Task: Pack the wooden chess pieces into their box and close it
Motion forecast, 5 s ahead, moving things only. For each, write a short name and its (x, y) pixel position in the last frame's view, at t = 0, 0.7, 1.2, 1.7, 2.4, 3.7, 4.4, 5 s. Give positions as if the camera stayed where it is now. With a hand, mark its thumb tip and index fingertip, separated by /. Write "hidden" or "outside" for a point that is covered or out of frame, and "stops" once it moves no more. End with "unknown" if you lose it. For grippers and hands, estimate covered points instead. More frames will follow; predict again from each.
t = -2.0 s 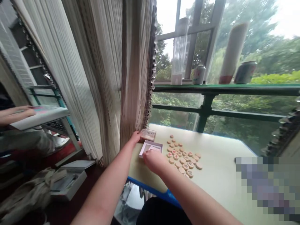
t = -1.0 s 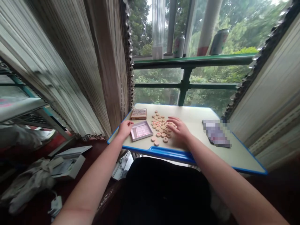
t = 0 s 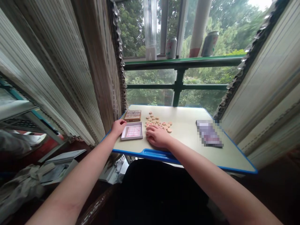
white box base with folded paper board: (132, 131) (132, 131) (133, 132) (134, 133) (138, 139) (156, 149) (162, 144) (162, 144)
left hand: (125, 123)/(126, 123) (128, 121)/(127, 122) (131, 124)/(130, 123) (130, 124)/(130, 124) (133, 129)/(133, 130) (152, 136)/(149, 137) (160, 121)/(157, 122) (162, 124)/(158, 129)
right hand: (148, 138)/(146, 136) (149, 140)/(147, 136) (148, 136)/(148, 135) (149, 132)/(149, 131) (153, 127)/(152, 126) (173, 129)/(171, 129) (174, 129)/(174, 129) (172, 121)/(170, 125)

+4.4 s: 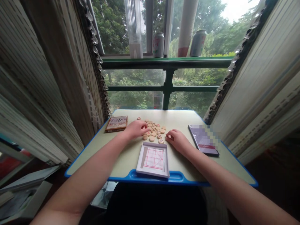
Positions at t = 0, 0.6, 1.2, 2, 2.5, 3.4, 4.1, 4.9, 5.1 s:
round wooden chess piece with black character: (152, 139) (152, 139) (152, 139) (152, 139) (152, 139) hidden hidden (154, 133) (154, 133)
left hand: (149, 129)/(146, 130) (151, 133)/(147, 138) (144, 135)/(146, 137) (148, 133)/(148, 134) (150, 132)/(151, 128) (152, 133)/(150, 136) (152, 131)/(148, 136) (155, 133)/(154, 134) (155, 134)/(154, 134)
right hand: (166, 136)/(166, 136) (162, 128)/(161, 132) (164, 128)/(163, 130) (161, 129)/(161, 131) (166, 126)/(162, 124) (168, 127)/(163, 128) (161, 128)/(160, 128) (163, 128)/(160, 129) (158, 129)/(155, 127)

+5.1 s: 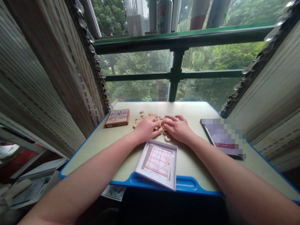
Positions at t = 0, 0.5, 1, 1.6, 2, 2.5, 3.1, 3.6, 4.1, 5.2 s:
round wooden chess piece with black character: (160, 129) (160, 131) (159, 136) stops
left hand: (162, 131)/(160, 130) (161, 127)/(157, 131) (159, 127)/(156, 132) (155, 123)/(153, 128) (156, 123)/(154, 128) (145, 117)/(150, 114) (150, 123)/(155, 123) (154, 126)/(157, 125) (155, 125)/(156, 127) (149, 123)/(157, 123)
right hand: (165, 124)/(161, 122) (168, 123)/(166, 124) (166, 124)/(166, 125) (175, 124)/(170, 120) (173, 121)/(169, 119) (171, 129)/(167, 121) (170, 125)/(170, 121) (170, 123)/(170, 121) (171, 123)/(170, 119) (171, 125)/(170, 122)

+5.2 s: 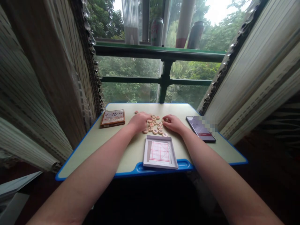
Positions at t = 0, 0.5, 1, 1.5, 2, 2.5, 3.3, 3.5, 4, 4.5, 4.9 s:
round wooden chess piece with red character: hidden hidden hidden hidden hidden hidden (145, 123) hidden hidden hidden (136, 126)
left hand: (146, 121)/(153, 120) (146, 120)/(152, 119) (151, 121)/(152, 121) (152, 118)/(152, 118) (145, 116)/(146, 118) (147, 126)/(145, 123) (146, 124)/(146, 124) (146, 120)/(146, 123) (145, 122)/(149, 122) (145, 120)/(145, 121) (139, 115)/(142, 115)
right hand: (164, 122)/(163, 119) (166, 120)/(165, 118) (166, 124)/(164, 121) (169, 118)/(167, 114) (167, 120)/(162, 121) stops

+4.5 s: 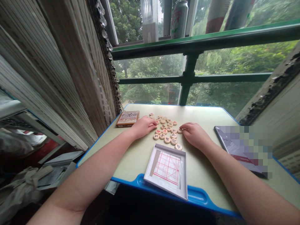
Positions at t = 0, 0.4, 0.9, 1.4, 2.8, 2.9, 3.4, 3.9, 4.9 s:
left hand: (156, 127)/(157, 126) (150, 120)/(154, 120) (150, 121)/(152, 121) (151, 128)/(152, 128) (158, 122)/(157, 126) (157, 121)/(156, 125) (156, 122)/(154, 125) (153, 121)/(152, 123) (156, 124)/(159, 124)
right hand: (185, 129)/(179, 129) (183, 129)/(179, 129) (184, 129)/(179, 128) (184, 129)/(179, 128) (176, 122)/(171, 122) (169, 120)/(165, 120) (163, 121)/(163, 122) (164, 120)/(164, 120) (160, 121)/(162, 122)

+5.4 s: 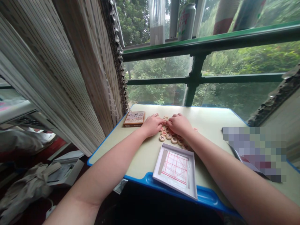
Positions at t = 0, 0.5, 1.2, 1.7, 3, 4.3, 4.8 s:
left hand: (161, 124)/(166, 123) (157, 122)/(161, 122) (158, 119)/(159, 119) (152, 122)/(154, 121) (153, 124)/(157, 122) (149, 127)/(150, 124) (148, 122)/(152, 122)
right hand: (167, 120)/(169, 124) (172, 120)/(171, 121) (174, 119)/(169, 117) (176, 120)/(172, 120) (172, 121)/(168, 122) (159, 131)/(158, 133) (157, 134)/(157, 135)

